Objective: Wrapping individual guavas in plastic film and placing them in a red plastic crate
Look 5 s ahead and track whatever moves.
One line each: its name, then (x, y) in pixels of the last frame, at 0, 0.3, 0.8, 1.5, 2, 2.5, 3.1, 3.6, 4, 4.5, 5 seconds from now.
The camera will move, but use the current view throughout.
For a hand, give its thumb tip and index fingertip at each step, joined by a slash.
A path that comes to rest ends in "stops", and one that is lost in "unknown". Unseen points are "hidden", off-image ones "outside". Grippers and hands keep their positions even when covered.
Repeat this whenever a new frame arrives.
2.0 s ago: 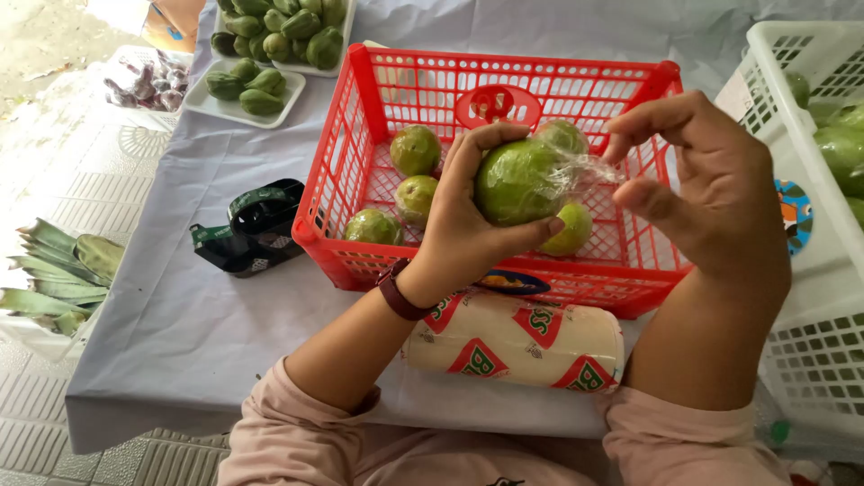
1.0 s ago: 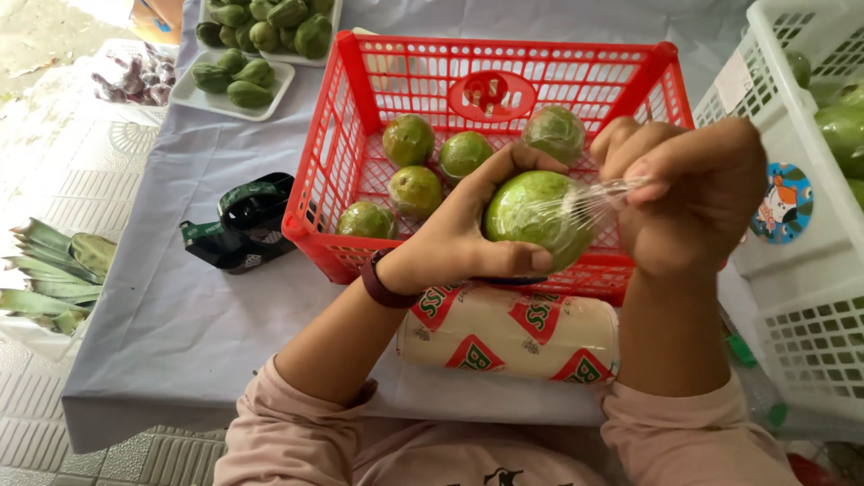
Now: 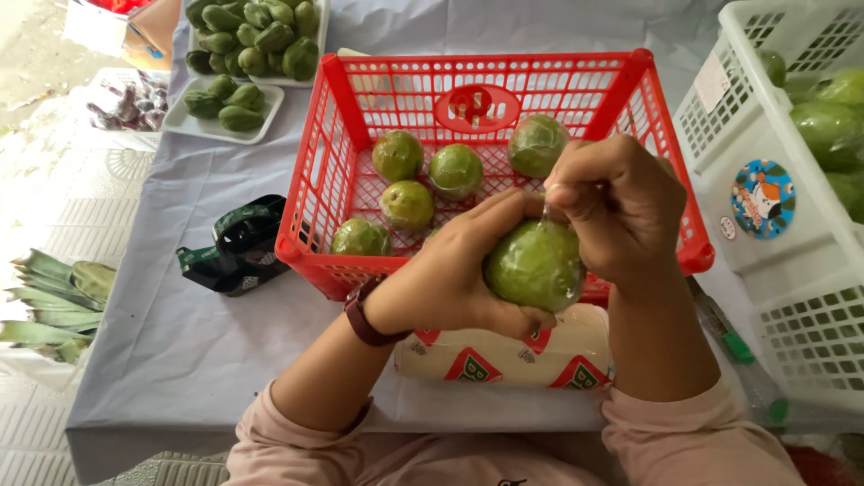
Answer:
green guava in plastic film: (535, 265) (548, 224) (530, 224) (523, 238) (496, 209) (538, 189) (473, 171) (476, 176) (498, 185) (501, 195) (489, 185)
left hand: (542, 321)/(552, 216) (538, 284)/(499, 168) (546, 258)/(530, 172) (533, 302)/(481, 154) (542, 256)/(474, 147) (491, 287)/(384, 81) (520, 212)/(468, 120) (530, 212)/(466, 121) (540, 221)/(493, 137) (538, 229)/(504, 155) (534, 220)/(483, 133)
right hand: (557, 188)/(562, 189) (649, 128)/(659, 127) (580, 145)/(581, 146) (523, 162)/(521, 111) (584, 251)/(824, 148) (541, 259)/(540, 95) (552, 163)/(555, 153) (517, 179)/(526, 177) (593, 108)/(597, 119) (595, 95)/(640, 92) (646, 86)/(622, 100)

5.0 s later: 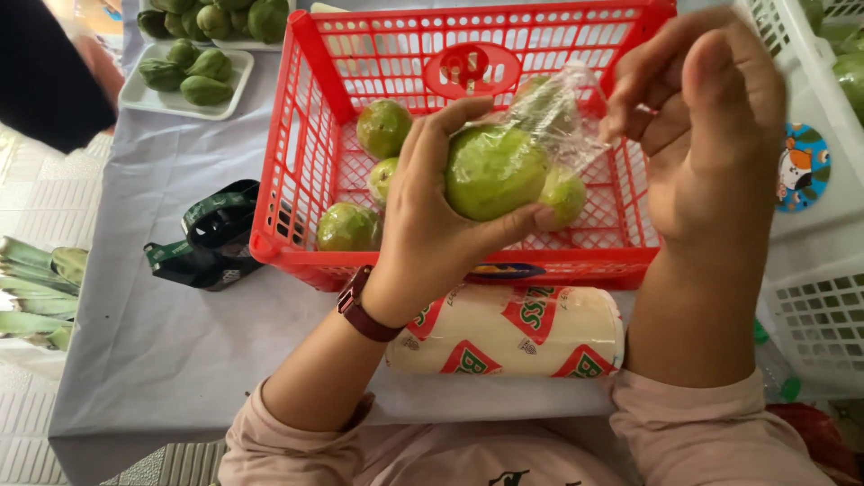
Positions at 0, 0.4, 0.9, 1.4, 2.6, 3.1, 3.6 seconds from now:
green guava in plastic film: (495, 171) (519, 177) (511, 172) (519, 162) (554, 216) (601, 256) (618, 134)
left hand: (548, 211)/(487, 109) (563, 216)/(499, 115) (550, 220)/(485, 97) (542, 214)/(527, 137) (559, 264)/(501, 101) (599, 289)/(616, 108) (682, 242)/(627, 29)
right hand: (706, 47)/(659, 62) (639, 70)/(639, 80) (650, 66)/(662, 76) outside (547, 118)/(551, 126) (589, 149)/(566, 80) (655, 15)/(633, 30)

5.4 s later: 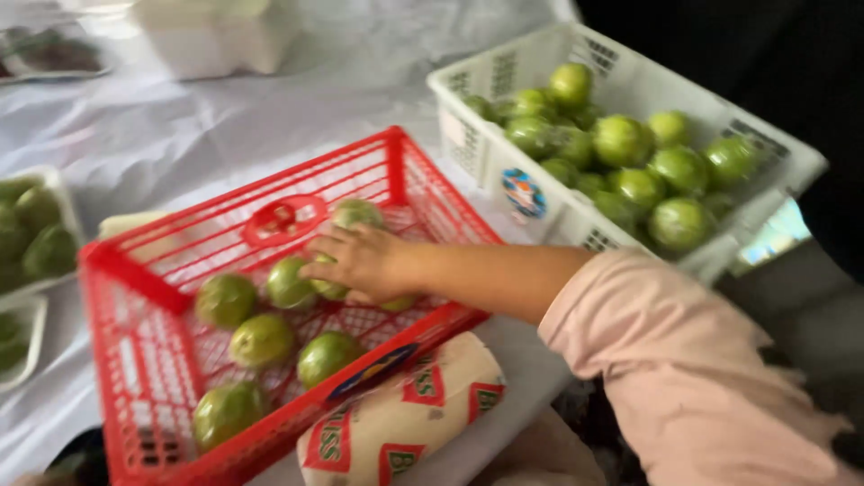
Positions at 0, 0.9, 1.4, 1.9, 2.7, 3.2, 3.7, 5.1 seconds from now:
large pale green guava in plastic film: (621, 140) (612, 134) (497, 185) (51, 385) (63, 350) (268, 276) (286, 279) (286, 288)
right hand: (353, 296)/(304, 265) (611, 170)/(608, 116) unknown

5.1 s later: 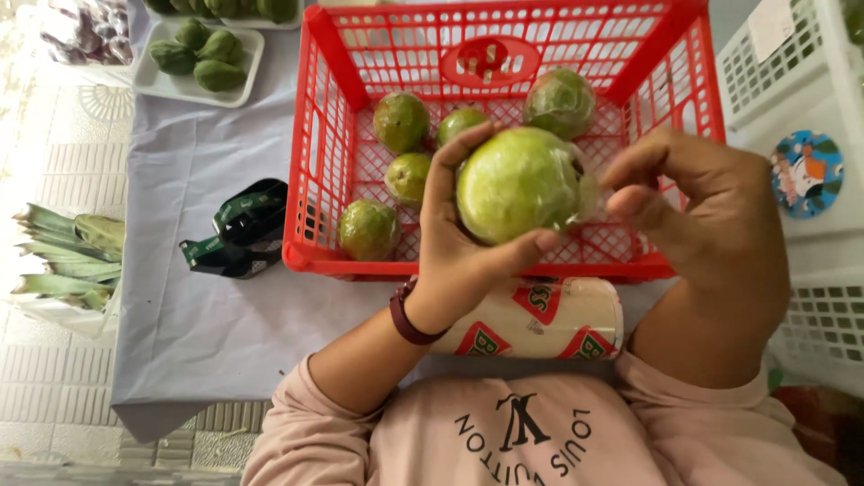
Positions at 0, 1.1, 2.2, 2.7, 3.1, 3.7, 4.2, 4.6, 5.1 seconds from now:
large pale green guava in plastic film: (520, 186) (528, 189) (525, 186) (506, 177) (517, 183) (551, 155) (506, 175) (510, 180) (521, 192)
left hand: (550, 238)/(490, 134) (544, 247)/(490, 142) (560, 237)/(507, 148) (556, 222)/(476, 153) (564, 223)/(495, 172) (533, 272)/(453, 183) (524, 221)/(474, 129) (517, 228)/(468, 134) (503, 225)/(487, 141)
right hand: (608, 200)/(608, 189) (649, 167)/(635, 175) (573, 216)/(587, 187) (655, 150)/(643, 152) (603, 187)/(613, 177) (540, 226)/(634, 73) (598, 216)/(614, 150) (665, 162)/(675, 159) (650, 247)/(642, 226)

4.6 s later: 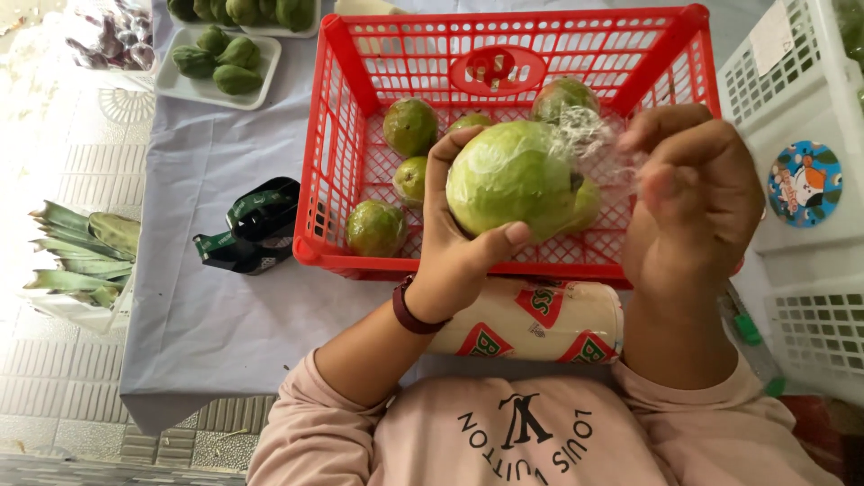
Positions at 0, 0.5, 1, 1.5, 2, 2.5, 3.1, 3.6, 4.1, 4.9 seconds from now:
large pale green guava in plastic film: (513, 181) (523, 191) (546, 222) (578, 268) (562, 303) (554, 305) (580, 202) (497, 180) (503, 181) (506, 174)
left hand: (518, 226)/(474, 138) (506, 224)/(492, 145) (537, 263)/(525, 166) (566, 338)/(566, 203) (558, 373)/(575, 250) (533, 383)/(516, 197) (485, 185)/(479, 125) (449, 166)/(497, 142) (493, 198)/(484, 135) (512, 215)/(474, 127)
right hand: (661, 166)/(671, 163) (644, 243)/(638, 225) (775, 188)/(766, 215) (793, 240)/(784, 234) (592, 267)/(583, 253) (557, 243)/(542, 177) (574, 308)/(638, 77) (566, 245)/(583, 121) (584, 178)/(600, 157) (677, 127)/(740, 134)

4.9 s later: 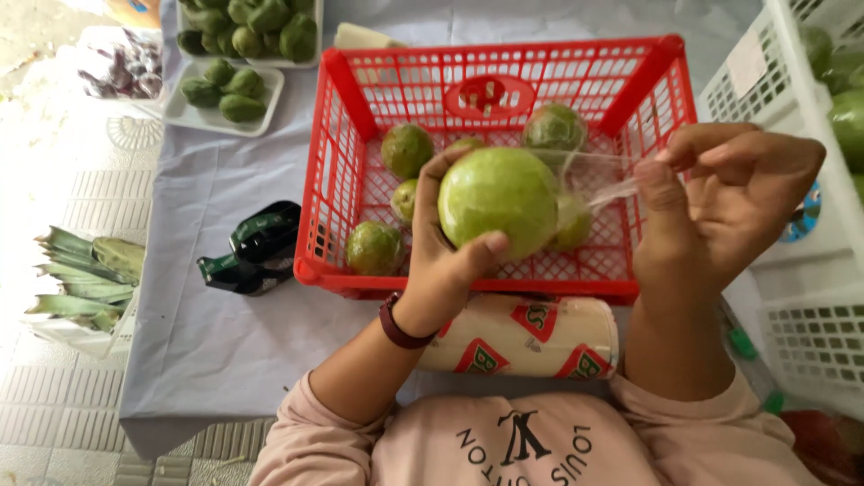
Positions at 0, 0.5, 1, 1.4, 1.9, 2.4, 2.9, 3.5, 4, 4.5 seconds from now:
large pale green guava in plastic film: (498, 203) (495, 202) (566, 252) (564, 248) (549, 239) (514, 222) (518, 233) (543, 262) (565, 313) (554, 330)
left hand: (504, 241)/(467, 158) (526, 263)/(446, 168) (572, 333)/(532, 201) (530, 219)/(547, 192) (538, 248)/(534, 199) (519, 270)/(477, 176) (526, 284)/(499, 179) (545, 322)/(540, 204) (555, 363)/(581, 252) (544, 387)/(551, 275)
right hand: (655, 158)/(712, 164) (606, 185)/(584, 176) (721, 189)/(683, 200) (729, 256)/(695, 240) (738, 220)/(702, 224) (685, 248)/(653, 182) (647, 240)/(637, 230) (736, 237)/(719, 228) (648, 269)/(647, 255) (563, 300)/(560, 295)

